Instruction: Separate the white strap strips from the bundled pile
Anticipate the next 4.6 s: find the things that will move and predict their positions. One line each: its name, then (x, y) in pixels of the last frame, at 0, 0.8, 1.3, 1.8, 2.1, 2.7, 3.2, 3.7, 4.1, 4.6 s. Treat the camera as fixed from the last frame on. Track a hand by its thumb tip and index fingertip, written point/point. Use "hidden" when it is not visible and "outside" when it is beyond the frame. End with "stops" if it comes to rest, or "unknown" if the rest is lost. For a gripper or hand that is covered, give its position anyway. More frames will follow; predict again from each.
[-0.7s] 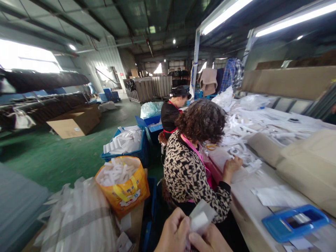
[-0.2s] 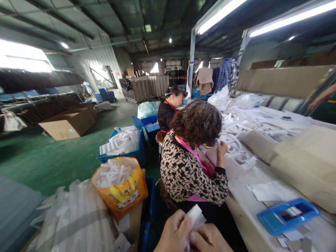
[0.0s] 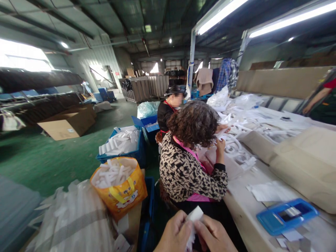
white strap strip in translucent sleeve: (194, 218) (191, 221) (189, 227) (175, 231) (161, 232) (158, 225) (160, 245) outside outside outside
left hand: (193, 220)/(189, 229) (187, 213)/(184, 229) (180, 220)/(180, 232) (167, 230)/(168, 236) (154, 233)/(154, 235) (148, 229)/(148, 232) (150, 247)/outside outside outside outside
right hand: (195, 222)/(200, 239) (206, 215)/(199, 213) (202, 230)/(193, 221) (184, 233)/(181, 234) (162, 232)/(167, 231) (160, 227)/(164, 228) (167, 242)/(171, 248) outside outside outside

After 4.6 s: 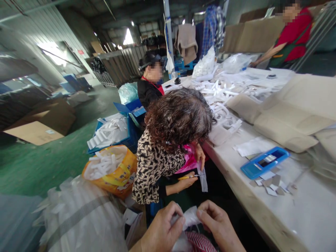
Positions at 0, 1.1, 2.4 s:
white strap strip in translucent sleeve: (190, 218) (190, 211) (230, 210)
left hand: (182, 218)/(182, 222) (184, 211)/(182, 215) (222, 212)/(221, 212)
right hand: (196, 210)/(201, 218) (193, 213)/(192, 204) (259, 204)/(255, 206)

